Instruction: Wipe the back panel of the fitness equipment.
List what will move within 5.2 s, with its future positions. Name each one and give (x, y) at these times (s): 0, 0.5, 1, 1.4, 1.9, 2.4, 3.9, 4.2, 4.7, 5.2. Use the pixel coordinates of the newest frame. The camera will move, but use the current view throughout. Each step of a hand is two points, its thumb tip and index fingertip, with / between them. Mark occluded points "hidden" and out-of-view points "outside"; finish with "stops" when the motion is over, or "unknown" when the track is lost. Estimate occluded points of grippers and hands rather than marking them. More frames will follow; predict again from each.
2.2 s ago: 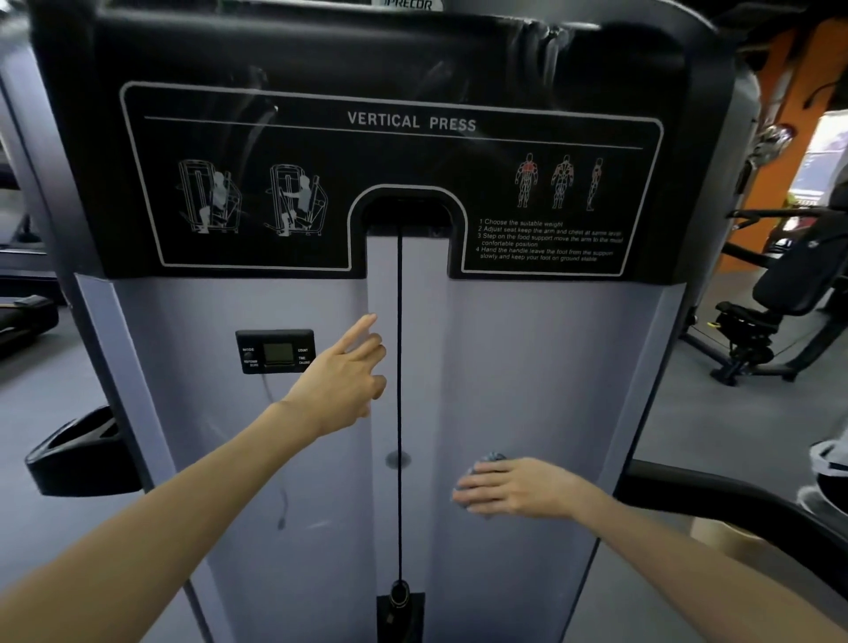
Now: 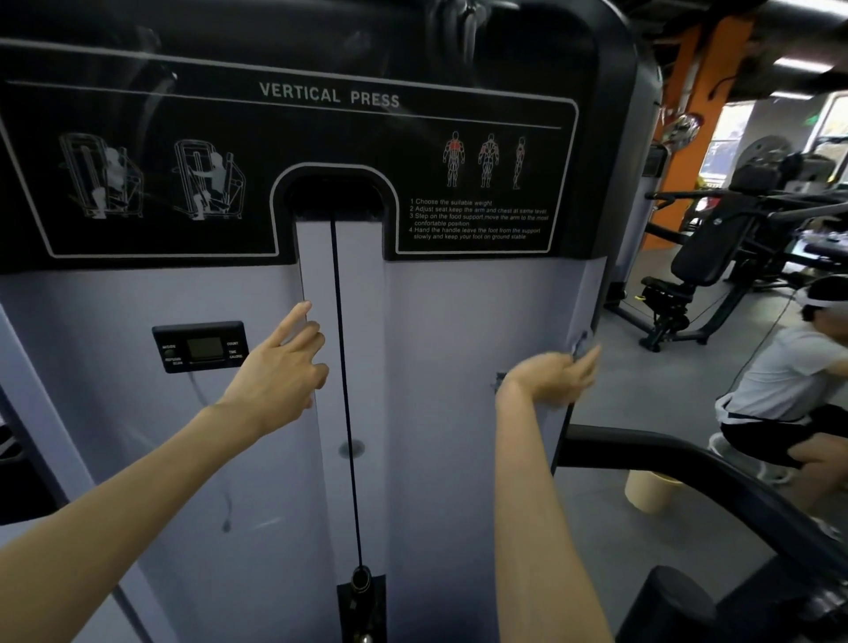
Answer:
blue cleaning cloth: hidden hidden (587, 301) (526, 315) (528, 290) (592, 306) (395, 289) (300, 300) (164, 336) (253, 336)
left hand: (307, 391)/(313, 368) (302, 399)/(308, 376) (294, 405)/(301, 380) (278, 413)/(285, 390) (354, 372)/(376, 350) (409, 353)/(452, 302) (292, 361)/(344, 310) (179, 376)/(237, 314) outside/(11, 317) outside

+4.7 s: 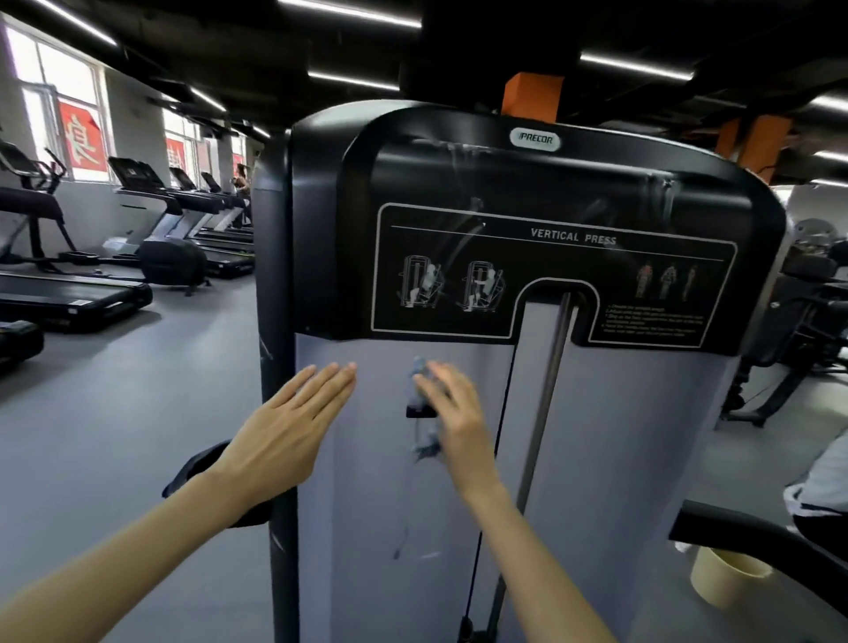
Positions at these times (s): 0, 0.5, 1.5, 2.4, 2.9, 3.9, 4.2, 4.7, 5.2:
blue cleaning cloth: (421, 391) (476, 396) (380, 438) (311, 351) (302, 372) (398, 360) (359, 370) (418, 389) (315, 374)
left hand: (304, 420)/(348, 372) (277, 410)/(297, 358) (276, 437)/(300, 371) (240, 468)/(270, 403) (254, 414)/(285, 365) (270, 426)/(285, 365) (275, 425)/(284, 366) (279, 422)/(285, 367) (264, 430)/(286, 367)
right hand: (433, 403)/(422, 372) (489, 423)/(486, 383) (388, 459)/(386, 428) (335, 359)/(314, 337) (326, 395)/(297, 374) (415, 388)/(403, 357) (379, 394)/(366, 356) (435, 412)/(426, 379) (327, 379)/(327, 355)

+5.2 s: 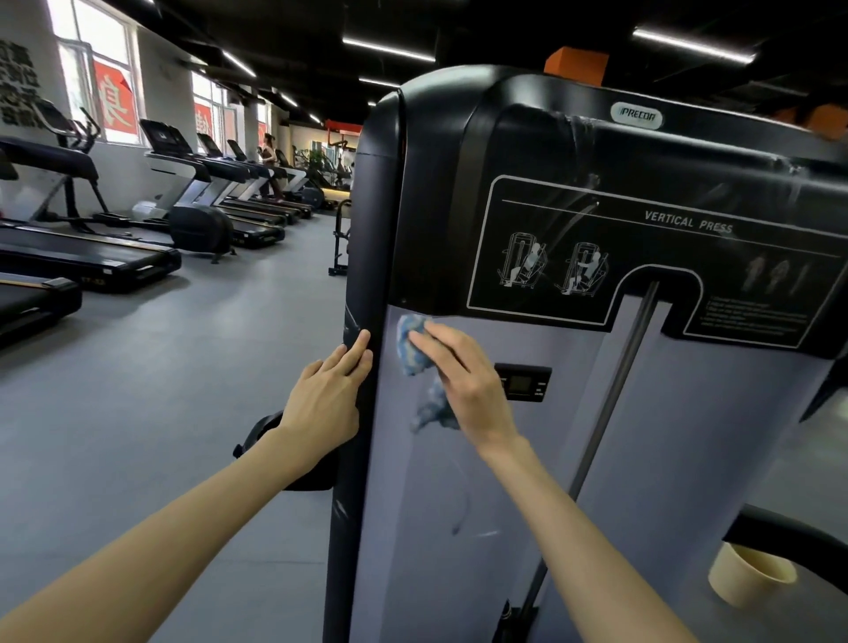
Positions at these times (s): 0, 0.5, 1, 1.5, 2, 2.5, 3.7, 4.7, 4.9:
blue cleaning cloth: (413, 347) (382, 460) (401, 453) (432, 439) (448, 460) (459, 429) (504, 450) (434, 558) (431, 559)
left hand: (352, 399)/(374, 339) (330, 387)/(372, 339) (338, 393)/(371, 342) (350, 400)/(371, 343) (357, 403)/(370, 343) (356, 406)/(370, 345) (420, 455)/(365, 413) (402, 545)/(354, 522) (401, 544)/(356, 523)
right hand: (428, 353)/(423, 330) (401, 462)/(374, 448) (444, 459)/(397, 445) (459, 475)/(439, 420) (471, 474)/(454, 441) (467, 461)/(482, 416) (523, 482)/(527, 430) (449, 558)/(441, 548) (448, 557)/(438, 550)

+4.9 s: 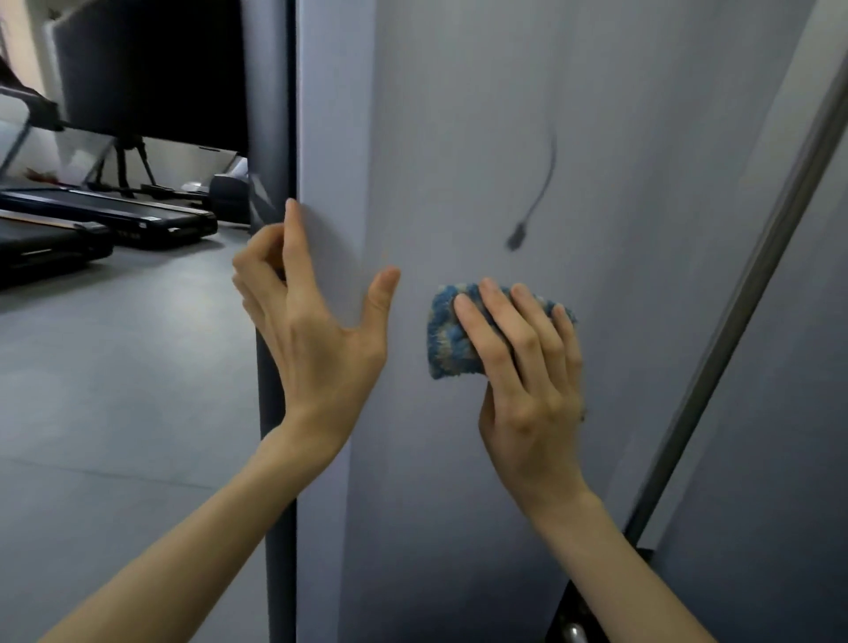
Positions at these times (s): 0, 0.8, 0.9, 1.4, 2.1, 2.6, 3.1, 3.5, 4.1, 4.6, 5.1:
blue cleaning cloth: (460, 330) (464, 352) (493, 285) (554, 51) outside (302, 6) (295, 30) outside outside (440, 252) (674, 137)
left hand: (388, 262)/(289, 210) (382, 270)/(337, 228) (381, 273)/(336, 233) (383, 276)/(340, 233) (383, 277)/(343, 232) (381, 276)/(305, 245) (378, 280)/(316, 269) (378, 282)/(326, 271) (374, 280)/(326, 271) (372, 279)/(322, 257) (369, 279)/(326, 265)
right hand: (496, 343)/(477, 290) (524, 336)/(476, 304) (557, 283)/(515, 237) (607, 86)/outside (695, 23)/outside (344, 19)/outside (331, 82)/(300, 36) outside (629, 51)/outside (519, 260)/(448, 217) (695, 221)/(730, 110)

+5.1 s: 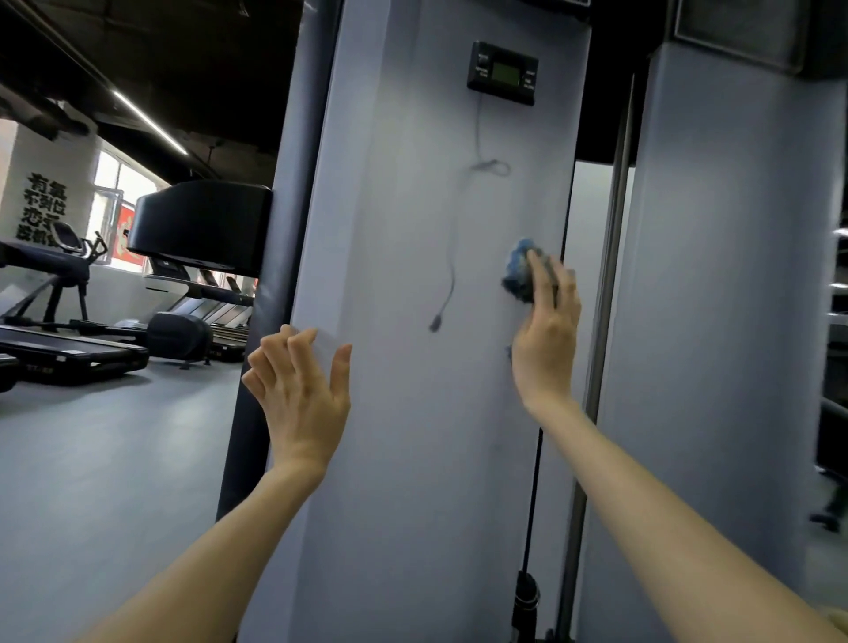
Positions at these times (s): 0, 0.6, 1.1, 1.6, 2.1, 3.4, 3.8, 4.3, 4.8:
blue cleaning cloth: (521, 270) (504, 337) (454, 307) (328, 308) (299, 344) (266, 639) outside outside outside
left hand: (341, 345)/(310, 338) (335, 360)/(302, 343) (327, 414)/(300, 354) (313, 512)/(264, 437) (210, 536)/(254, 453) outside/(220, 605) outside/(223, 633) outside/(226, 632) outside/(228, 635)
right hand: (544, 317)/(543, 257) (526, 408)/(520, 310) (480, 374)/(480, 287) (383, 347)/(346, 282) (325, 353)/(301, 325) (294, 631)/(258, 621) outside outside outside

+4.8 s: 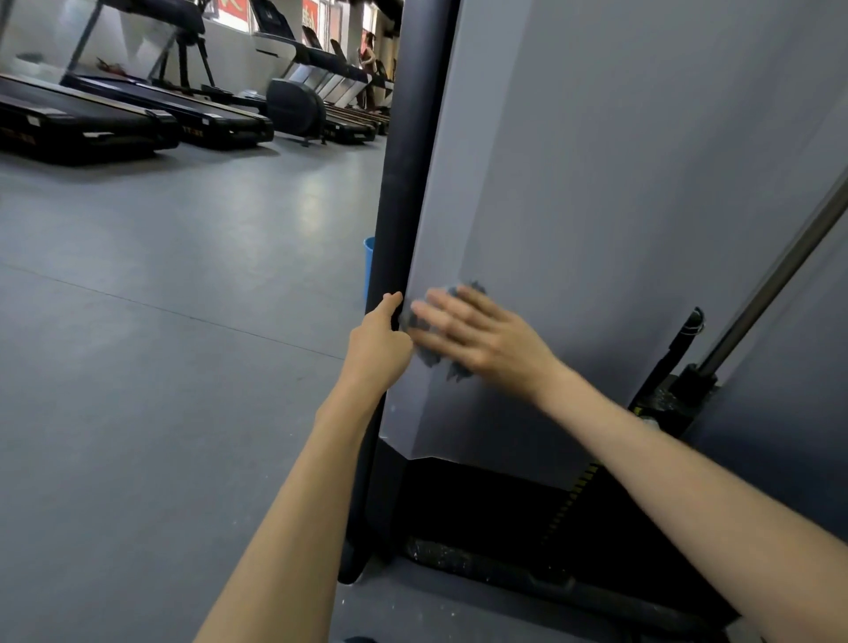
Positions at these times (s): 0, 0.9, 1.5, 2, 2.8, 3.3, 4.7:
blue cleaning cloth: (441, 331) (566, 213) (487, 371) (471, 367) (569, 87) outside outside
left hand: (389, 341)/(395, 288) (420, 377)/(431, 292) (429, 372)/(429, 289) (431, 371)/(426, 292) (455, 141)/(499, 69) (514, 24)/outside (522, 23)/outside
right hand: (454, 325)/(418, 314) (592, 209)/(556, 189) (486, 399)/(454, 393) (490, 403)/(469, 402) (599, 79)/(555, 57) outside outside

